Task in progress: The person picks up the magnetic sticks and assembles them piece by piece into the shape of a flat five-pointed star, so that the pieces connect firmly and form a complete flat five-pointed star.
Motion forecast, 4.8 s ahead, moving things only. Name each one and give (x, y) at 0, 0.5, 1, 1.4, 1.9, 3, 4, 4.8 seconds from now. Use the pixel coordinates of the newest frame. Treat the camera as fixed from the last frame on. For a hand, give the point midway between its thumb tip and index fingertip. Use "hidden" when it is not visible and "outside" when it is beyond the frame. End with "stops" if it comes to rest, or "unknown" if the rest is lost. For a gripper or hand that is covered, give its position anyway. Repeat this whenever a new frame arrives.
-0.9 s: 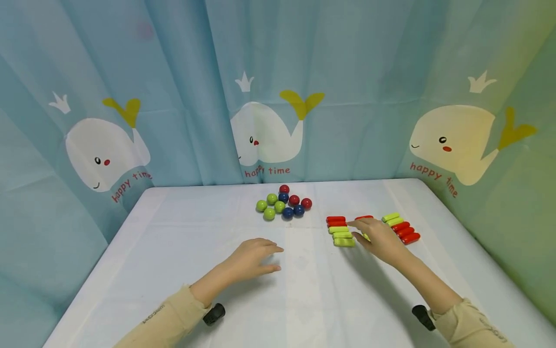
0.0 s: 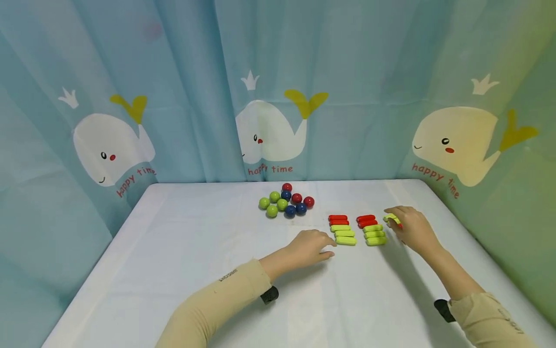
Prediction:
lime green magnetic stick: (346, 241) (348, 242) (350, 248) (343, 257) (336, 263) (283, 251) (237, 247) (235, 248)
left hand: (346, 251) (366, 246) (361, 249) (354, 255) (347, 263) (297, 254) (252, 248) (249, 249)
right hand: (398, 218) (417, 214) (415, 217) (409, 219) (387, 220) (312, 220) (275, 207) (277, 211)

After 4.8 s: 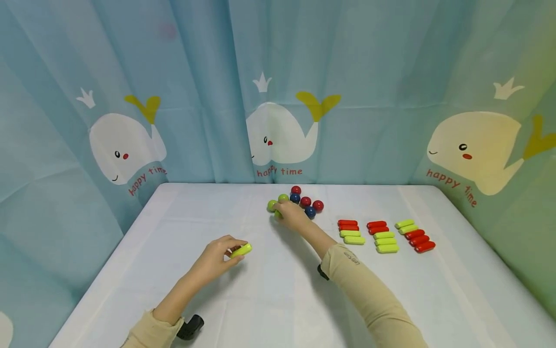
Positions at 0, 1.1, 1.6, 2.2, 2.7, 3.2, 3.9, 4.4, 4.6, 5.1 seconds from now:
lime green magnetic stick: (242, 250) (253, 248) (259, 244) (271, 240) (276, 239) (278, 241) (270, 244) (270, 256) (269, 258) (268, 260)
green magnetic ball: (279, 214) (285, 213) (290, 214) (289, 225) (290, 226) (287, 229) (271, 229) (270, 236) stops
left hand: (256, 252) (268, 250) (273, 246) (284, 242) (289, 241) (289, 243) (283, 235) (285, 239) stops
right hand: (286, 214) (294, 215) (298, 217) (299, 224) (301, 224) (298, 226) (328, 226) (351, 232) (358, 238) (364, 243)

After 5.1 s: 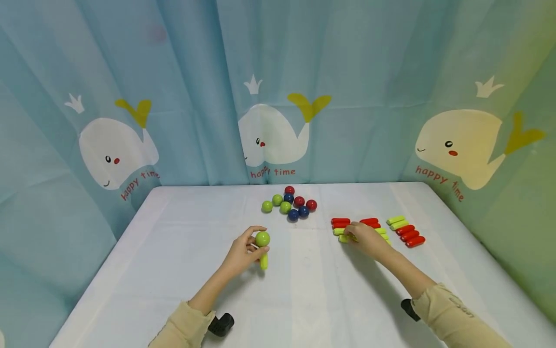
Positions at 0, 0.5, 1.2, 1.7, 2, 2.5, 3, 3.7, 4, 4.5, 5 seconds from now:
lime green magnetic stick: (263, 260) (264, 262) (267, 264) (271, 266) (273, 266) (271, 267) (271, 269) (266, 270) (266, 269) (266, 270) (263, 275)
green magnetic ball: (262, 239) (264, 240) (266, 243) (270, 245) (271, 245) (270, 244) (268, 248) (257, 250) (257, 248) (256, 250) (255, 254)
lime green magnetic stick: (345, 239) (344, 240) (329, 240) (306, 239) (294, 240) (285, 242) (283, 243) (273, 240) (272, 239) (270, 241) (271, 244)
left hand: (278, 239) (280, 240) (281, 243) (285, 245) (287, 244) (285, 244) (284, 247) (273, 251) stops
right hand: (357, 240) (354, 241) (339, 241) (314, 240) (302, 240) (294, 241) (294, 242) (300, 226) (303, 213) (296, 206) (293, 209)

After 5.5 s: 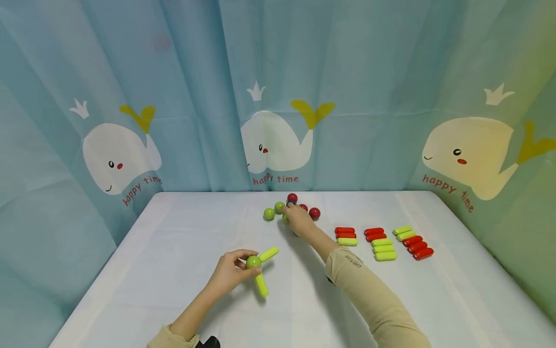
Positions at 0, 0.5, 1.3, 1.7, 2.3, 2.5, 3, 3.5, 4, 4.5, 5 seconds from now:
lime green magnetic stick: (261, 285) (265, 269) (274, 262) (277, 270) (278, 284) (278, 283) (280, 281) (282, 282) (280, 281) (281, 274) (279, 269)
green magnetic ball: (254, 262) (254, 250) (262, 245) (265, 254) (264, 270) (263, 270) (264, 269) (266, 268) hidden hidden hidden
lime green magnetic stick: (269, 254) (266, 240) (275, 235) (276, 242) (272, 257) (272, 257) (270, 256) (271, 254) (272, 254) (269, 251) (267, 250)
green magnetic ball: (286, 217) (283, 206) (286, 224) (286, 231) (279, 245) (279, 244) (274, 242) (274, 243) (274, 242) (271, 240) (268, 238)
left hand: (270, 262) (270, 250) (279, 245) (280, 254) (277, 273) (277, 274) (277, 274) (288, 268) (288, 279) (287, 274) (286, 271)
right hand: (294, 217) (297, 208) (297, 220) (295, 229) (289, 242) (289, 242) (290, 239) (307, 224) (324, 209) (319, 211) (321, 216)

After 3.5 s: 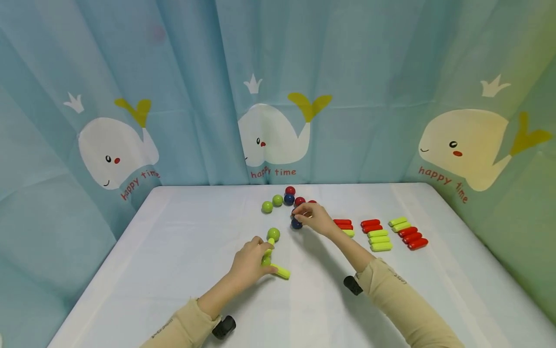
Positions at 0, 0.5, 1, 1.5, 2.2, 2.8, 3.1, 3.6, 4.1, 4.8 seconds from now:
lime green magnetic stick: (281, 273) (279, 271) (280, 265) (278, 261) (277, 262) (278, 261) (278, 261) (279, 263) (277, 264) (262, 268)
green magnetic ball: (265, 260) hidden hidden hidden hidden hidden hidden hidden (261, 259) (251, 256)
red magnetic ball: (313, 203) (313, 203) (311, 206) (312, 209) (312, 219) (306, 240) (300, 252) (296, 266) (294, 270) (275, 282)
left hand: (286, 260) (287, 270) (285, 266) (285, 262) (284, 263) (284, 264) (284, 264) (284, 265) (282, 263) (270, 260)
right hand: (305, 216) (321, 202) (317, 204) (319, 208) (321, 218) (315, 242) (309, 255) (305, 267) (307, 269) (340, 245)

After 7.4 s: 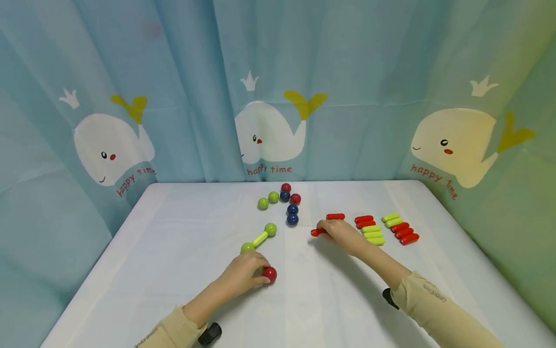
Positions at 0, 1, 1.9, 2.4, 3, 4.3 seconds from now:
red magnetic stick: (318, 232) (292, 263) (284, 265) stops
right hand: (332, 234) (301, 266) (295, 266) (306, 237) (308, 219) (310, 202)

